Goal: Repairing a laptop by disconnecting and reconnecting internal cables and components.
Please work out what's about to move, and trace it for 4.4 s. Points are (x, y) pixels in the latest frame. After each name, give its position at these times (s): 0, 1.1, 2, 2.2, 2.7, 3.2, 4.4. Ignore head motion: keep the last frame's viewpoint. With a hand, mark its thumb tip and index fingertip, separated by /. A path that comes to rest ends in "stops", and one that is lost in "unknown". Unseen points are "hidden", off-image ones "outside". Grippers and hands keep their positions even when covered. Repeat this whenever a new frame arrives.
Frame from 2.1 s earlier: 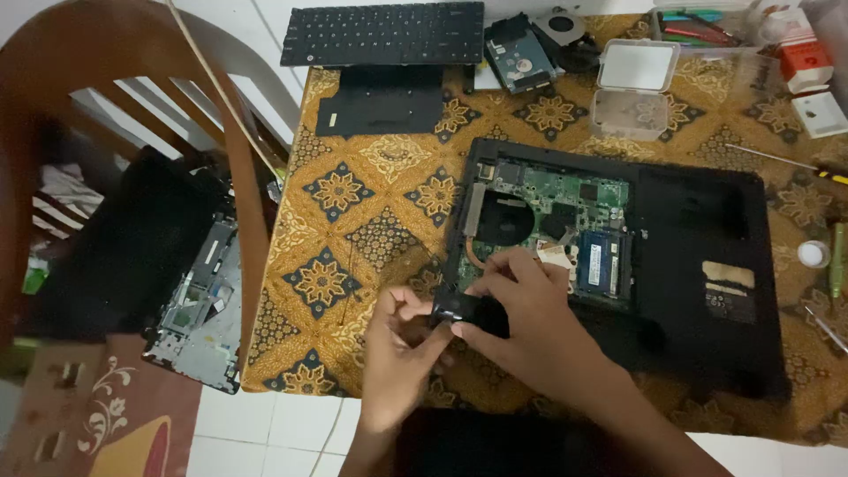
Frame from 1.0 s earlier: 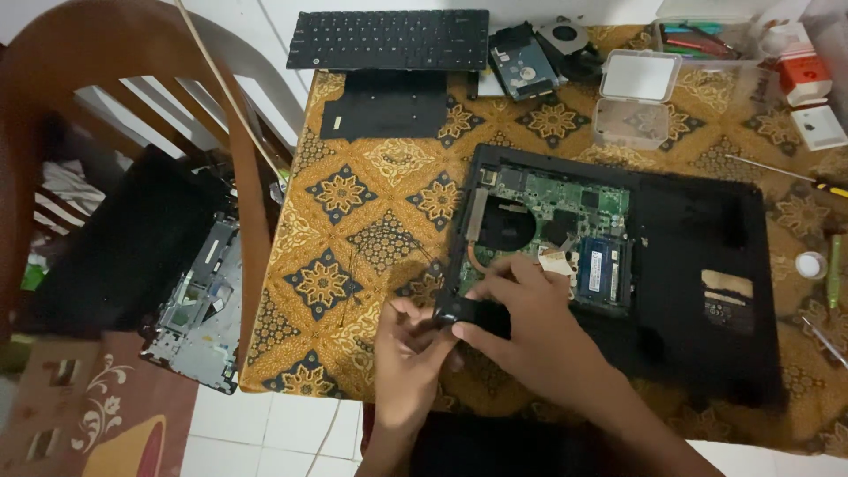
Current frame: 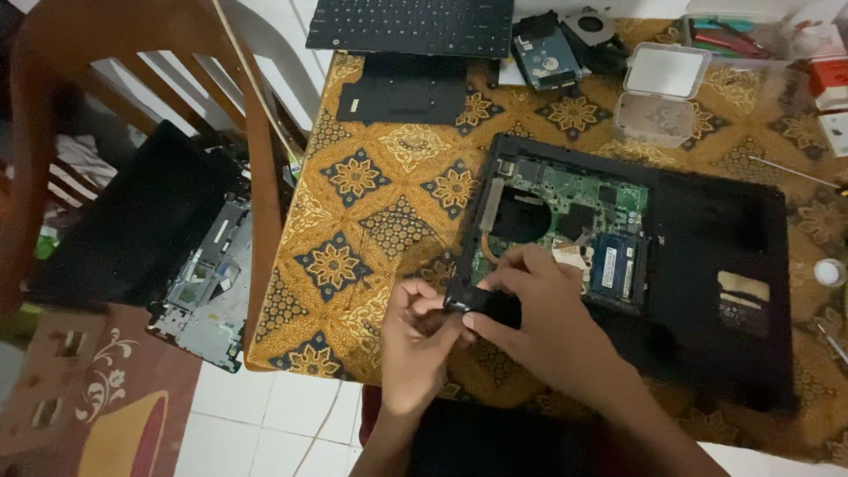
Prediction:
left hand: (467, 314)/(435, 300) (449, 318)/(460, 289) (459, 305)/(439, 292) (466, 322)/(459, 304) (471, 317)/(472, 311) (468, 312)/(468, 322) (452, 313)/(412, 307)

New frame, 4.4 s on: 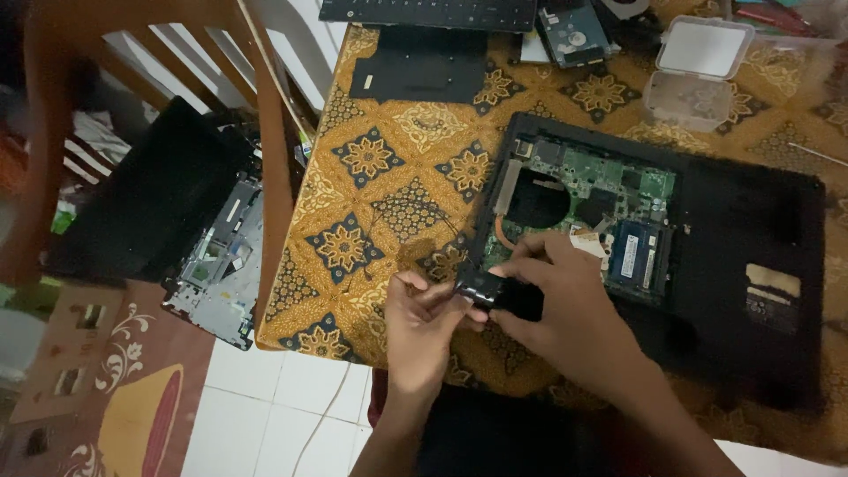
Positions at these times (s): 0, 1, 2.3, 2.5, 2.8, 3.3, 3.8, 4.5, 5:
black laptop with exposed motherboard: (649, 250) (646, 250) (649, 254) (653, 253) (649, 250) (649, 250) (649, 247) (669, 254) (672, 253)
thin black wire: (433, 205) (436, 201) (434, 183) (438, 174) stops
left hand: (465, 299)/(424, 291) (463, 317)/(438, 302) (459, 312)/(446, 307) (453, 306)/(439, 285) (447, 287)/(442, 282) (462, 304)/(437, 284) (477, 262)/(497, 273) (496, 270)/(485, 279) (492, 251)/(506, 285)
right hand: (495, 313)/(495, 273) (497, 276)/(497, 282) (494, 259)/(512, 270) (497, 258)/(506, 268) (496, 300)/(508, 256) (496, 307)/(500, 268) (498, 309)/(527, 300) (512, 316)/(520, 279) (516, 319)/(523, 289)

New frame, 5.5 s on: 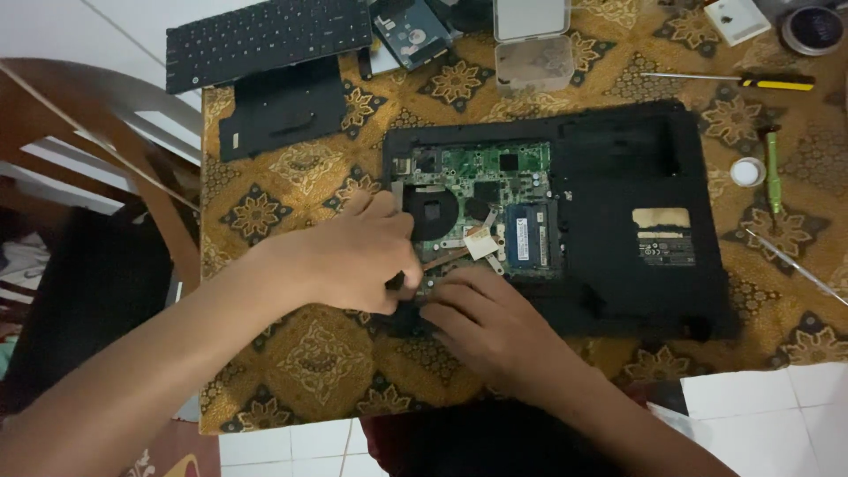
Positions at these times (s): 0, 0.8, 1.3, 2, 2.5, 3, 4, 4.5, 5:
metal tweezers: (798, 266) (795, 259) (652, 283) (483, 311) (388, 325) (392, 334) (395, 346) (415, 350) (427, 350)
left hand: (394, 310)/(406, 295) (380, 339)/(397, 277) (386, 324)/(371, 291) (382, 314)/(374, 298) (399, 332)/(386, 316) (389, 328)/(389, 317) (397, 339)/(399, 332) (398, 339)/(402, 335) (401, 340)/(405, 340)
right hand: (427, 330)/(421, 309) (759, 248)/(762, 234) unknown

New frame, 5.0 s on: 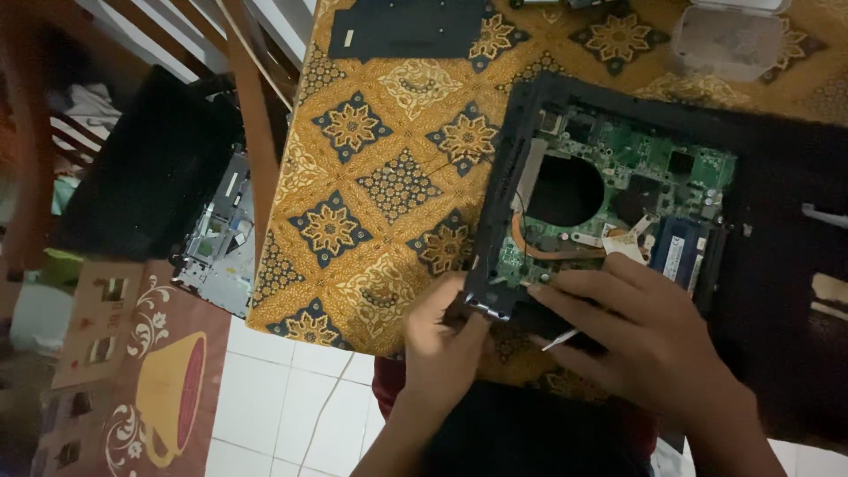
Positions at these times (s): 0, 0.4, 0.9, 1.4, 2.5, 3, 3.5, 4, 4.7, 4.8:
black laptop with exposed motherboard: (689, 236) (678, 237) (665, 236) (654, 231) (659, 237) (675, 241) (685, 239) (687, 240) (682, 232) (682, 232)
metal tweezers: (564, 337) (554, 340) (540, 322) (500, 289) (502, 291) (506, 260) (508, 277) (511, 236) (526, 283) (522, 276)
left hand: (482, 306)/(490, 308) (471, 309)/(475, 315) (459, 316)/(477, 287) (459, 297)/(475, 286) (465, 292)/(457, 292) (469, 294)/(463, 295) (474, 285)/(460, 304) (476, 286)/(459, 312) (475, 291)/(455, 313) (476, 293)/(452, 316)
right hand: (542, 345)/(534, 292) (534, 352)/(525, 297) (522, 353)/(513, 288) (508, 289)/(487, 280) (519, 281)/(504, 270) (491, 279)/(493, 267) (515, 280)/(501, 256) (505, 240)/(495, 216) (535, 289)/(502, 270) (528, 291)/(499, 278)

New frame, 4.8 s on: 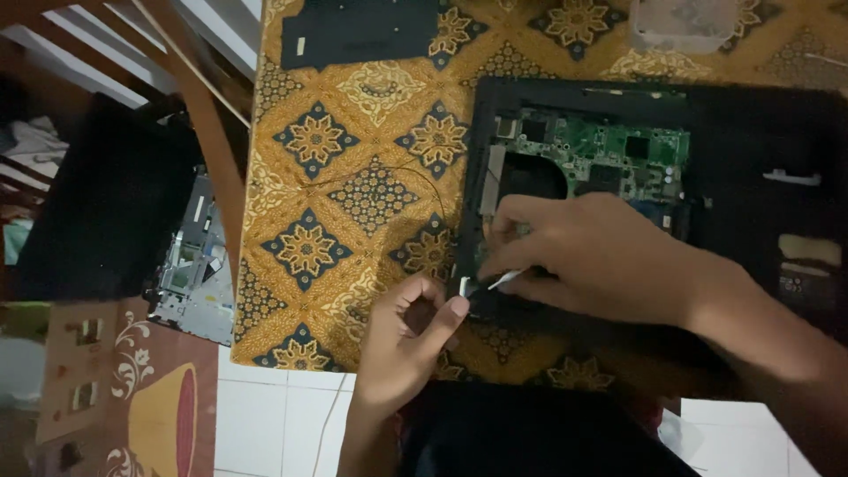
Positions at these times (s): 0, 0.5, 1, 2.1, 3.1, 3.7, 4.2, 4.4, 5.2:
metal tweezers: (509, 277) (502, 274) (490, 266) hidden (521, 262) (523, 255) (527, 257) (538, 263) (541, 265)
thin black wire: (409, 170) (409, 170) (409, 170) (409, 170) (404, 198) (420, 217) (384, 230) (369, 225) hidden
black cable with white connector: (465, 285) (447, 290) (450, 278) (498, 285) (505, 266) (503, 263) (514, 258) (526, 267) (525, 267)
left hand: (464, 300)/(442, 326) (462, 300)/(440, 325) (463, 301)/(439, 325) (458, 284)/(438, 322) (479, 265)/(479, 257) (481, 252)/(440, 271) (449, 231)/(453, 265) (414, 226)/(440, 272) (482, 288)/(466, 241)
right hand: (516, 291)/(486, 281) (496, 284)/(482, 275) (485, 273)/(473, 260) (488, 310)/(507, 251) (489, 279)/(505, 265) (483, 272)/(502, 261) (500, 268)/(518, 255) (514, 281)/(518, 251) (518, 280)/(525, 264)

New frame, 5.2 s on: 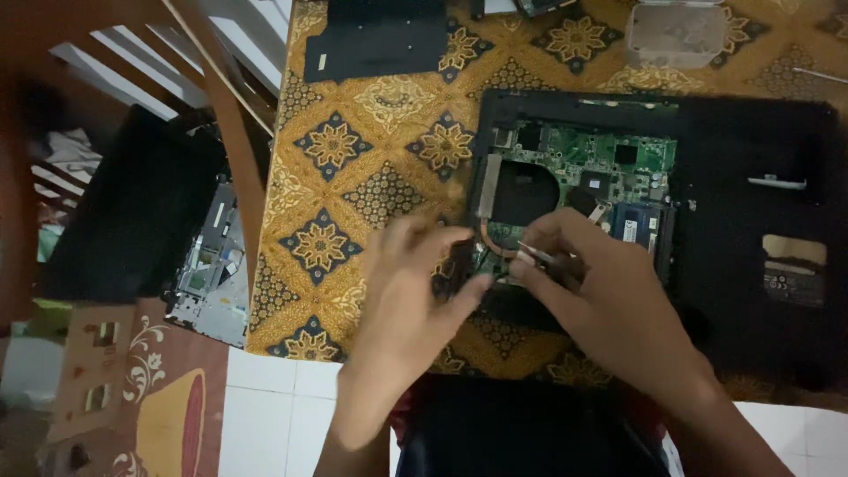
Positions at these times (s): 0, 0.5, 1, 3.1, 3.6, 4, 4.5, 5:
metal tweezers: (539, 256) (536, 278) (544, 240) hidden outside outside outside outside
black cable with white connector: (525, 258) (522, 283) (526, 248) (549, 258) stops
left hand: (484, 276)/(470, 233) (482, 262)/(478, 253) (484, 274)/(481, 276) (502, 215)/(479, 178) (510, 201)/(491, 202) (492, 203)/(469, 197) (502, 206)/(480, 188) (499, 210)/(479, 180)
right hand: (517, 269)/(525, 256) (516, 292)/(510, 275) (515, 253)/(522, 239) outside/(834, 276) (838, 269)/outside outside outside (846, 259)/outside

